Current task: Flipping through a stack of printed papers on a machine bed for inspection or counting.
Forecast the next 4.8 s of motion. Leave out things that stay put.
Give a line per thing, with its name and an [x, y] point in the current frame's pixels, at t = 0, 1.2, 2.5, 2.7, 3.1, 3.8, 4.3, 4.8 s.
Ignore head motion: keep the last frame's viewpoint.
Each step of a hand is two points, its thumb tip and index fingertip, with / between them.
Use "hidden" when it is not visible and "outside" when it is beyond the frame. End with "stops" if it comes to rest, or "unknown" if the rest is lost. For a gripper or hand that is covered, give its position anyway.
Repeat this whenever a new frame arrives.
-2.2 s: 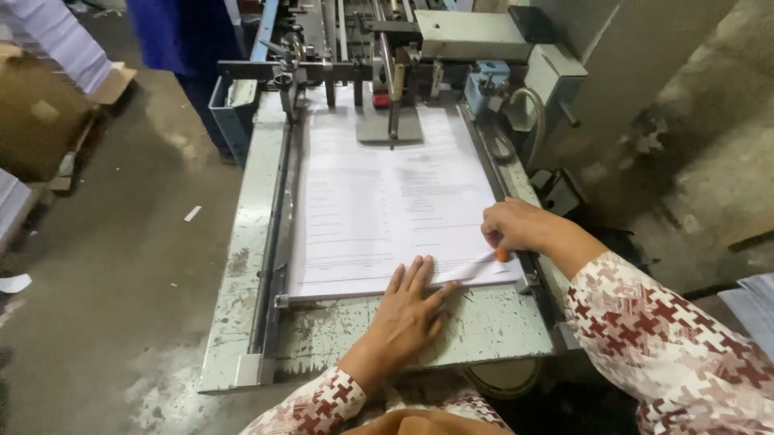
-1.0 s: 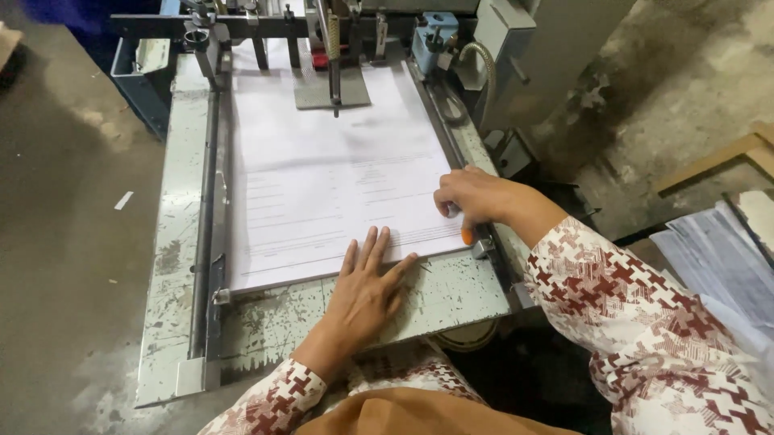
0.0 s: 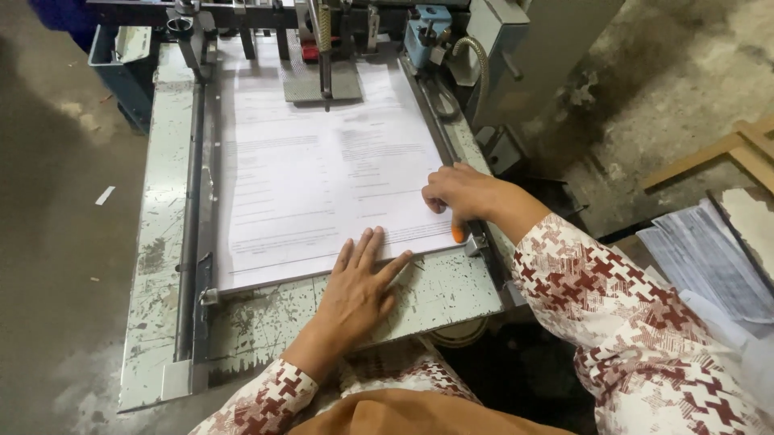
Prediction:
left hand: [394, 289]/[411, 252] [394, 290]/[412, 254] [401, 288]/[391, 245] [402, 288]/[395, 241] [390, 298]/[392, 246] [394, 290]/[411, 249] [396, 288]/[410, 251] [396, 289]/[415, 256]
right hand: [461, 244]/[442, 213] [450, 229]/[444, 210] [403, 260]/[397, 250] [410, 257]/[404, 240] [456, 236]/[442, 206] [454, 232]/[444, 210] [461, 241]/[443, 213] [450, 232]/[446, 212]

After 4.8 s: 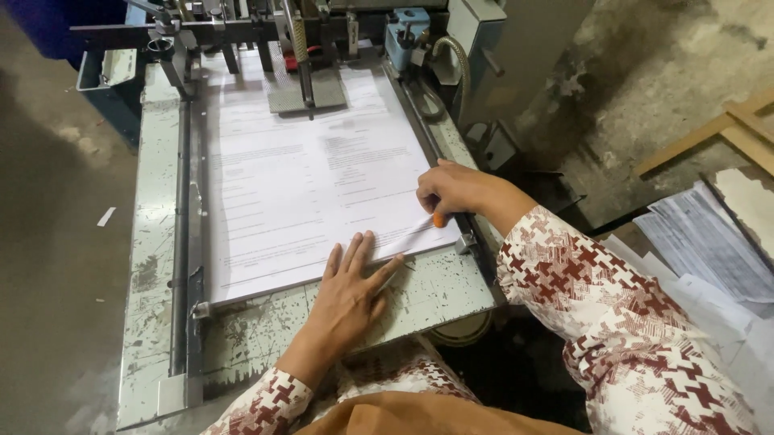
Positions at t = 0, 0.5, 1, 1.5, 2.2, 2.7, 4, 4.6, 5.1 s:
right hand: [439, 231]/[434, 212] [439, 229]/[435, 210] [447, 238]/[433, 211] [447, 237]/[434, 212] [438, 233]/[434, 215] [449, 243]/[431, 214] [446, 239]/[434, 213] [440, 237]/[432, 214] [451, 245]/[431, 214]

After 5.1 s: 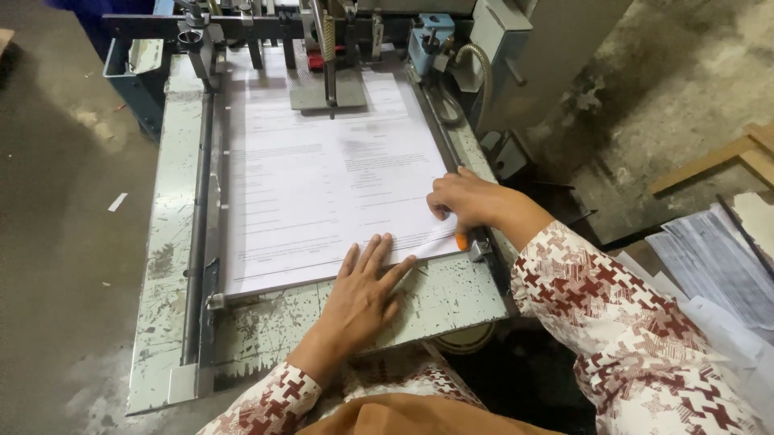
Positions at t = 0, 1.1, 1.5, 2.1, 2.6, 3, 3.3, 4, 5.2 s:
right hand: [464, 251]/[446, 219] [462, 246]/[448, 218] [467, 250]/[445, 217] [463, 245]/[445, 216] [465, 252]/[443, 218] [461, 245]/[445, 217] [459, 243]/[444, 219] [465, 252]/[447, 221] [447, 251]/[443, 236]

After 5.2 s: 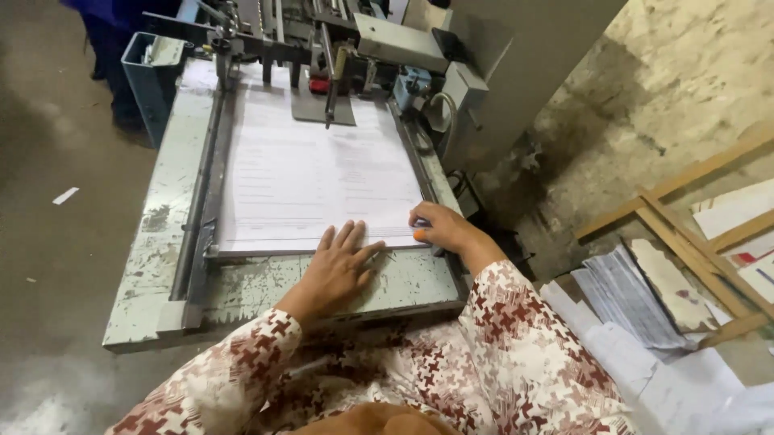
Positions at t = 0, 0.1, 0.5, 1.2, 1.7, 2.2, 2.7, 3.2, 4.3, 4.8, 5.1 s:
stack of printed white paper sheets: [322, 169] [326, 169] [339, 163] [351, 161] [350, 164] [351, 167] [348, 166] [346, 168] [352, 167] [342, 174] [344, 174]
left hand: [376, 273]/[387, 248] [377, 271]/[388, 247] [384, 259]/[394, 231] [384, 260]/[398, 234] [388, 261]/[394, 232] [385, 264]/[398, 239] [387, 260]/[397, 235] [383, 263]/[373, 236] [339, 257]/[376, 237] [337, 258]/[369, 244] [333, 259]/[371, 243]
right hand: [414, 239]/[412, 228] [418, 238]/[414, 226] [426, 246]/[411, 218] [424, 236]/[421, 221] [430, 242]/[415, 217] [421, 231]/[422, 219] [425, 243]/[415, 218] [420, 240]/[416, 218] [417, 217]/[423, 206] [413, 213]/[419, 204] [415, 219]/[419, 208]

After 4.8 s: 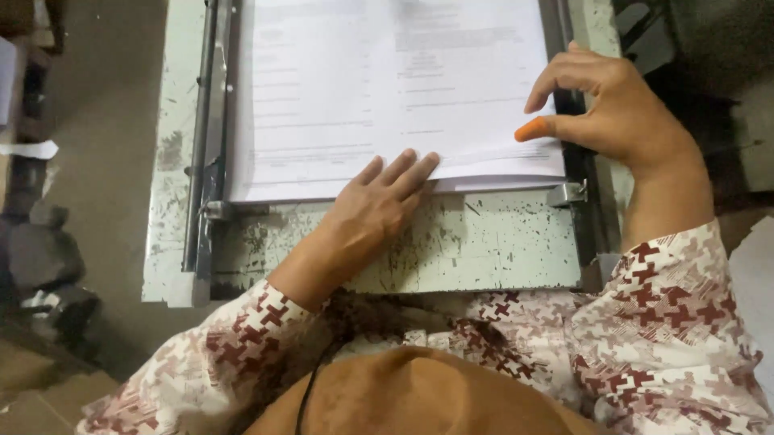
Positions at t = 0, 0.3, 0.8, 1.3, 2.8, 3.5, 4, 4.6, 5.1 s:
stack of printed white paper sheets: [389, 60] [393, 61] [388, 61] [393, 63] [392, 62] [392, 65] [395, 68] [404, 46] [401, 44]
left hand: [385, 205]/[436, 182] [378, 208]/[438, 183] [395, 202]/[435, 167] [421, 222]/[452, 182] [426, 223]/[455, 186] [426, 221]/[451, 178] [429, 226]/[457, 188] [431, 229]/[461, 187] [429, 227]/[455, 183]
right hand: [518, 137]/[535, 116] [522, 146]/[534, 122] [533, 170]/[527, 122] [521, 155]/[523, 127] [521, 149]/[528, 136] [532, 164]/[527, 128] [529, 174]/[519, 130] [529, 140]/[528, 135] [526, 170]/[523, 136]

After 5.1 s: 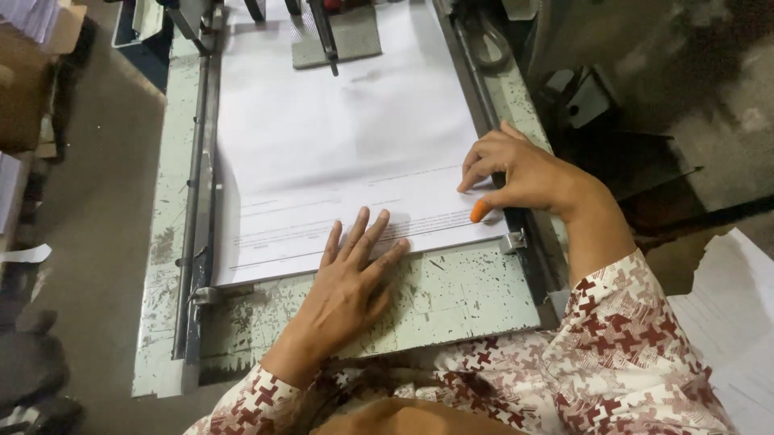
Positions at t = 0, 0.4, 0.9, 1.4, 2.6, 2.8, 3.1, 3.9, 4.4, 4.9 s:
stack of printed white paper sheets: [348, 139] [344, 143] [345, 148] [344, 148] [345, 147] [347, 147] [344, 149] [339, 148] [341, 151] [343, 154]
right hand: [470, 224]/[463, 196] [466, 232]/[465, 198] [480, 236]/[465, 201] [474, 229]/[470, 206] [467, 222]/[471, 207] [480, 236]/[463, 202] [480, 238]/[465, 202] [474, 240]/[454, 198] [472, 235]/[461, 205] [481, 236]/[464, 202]

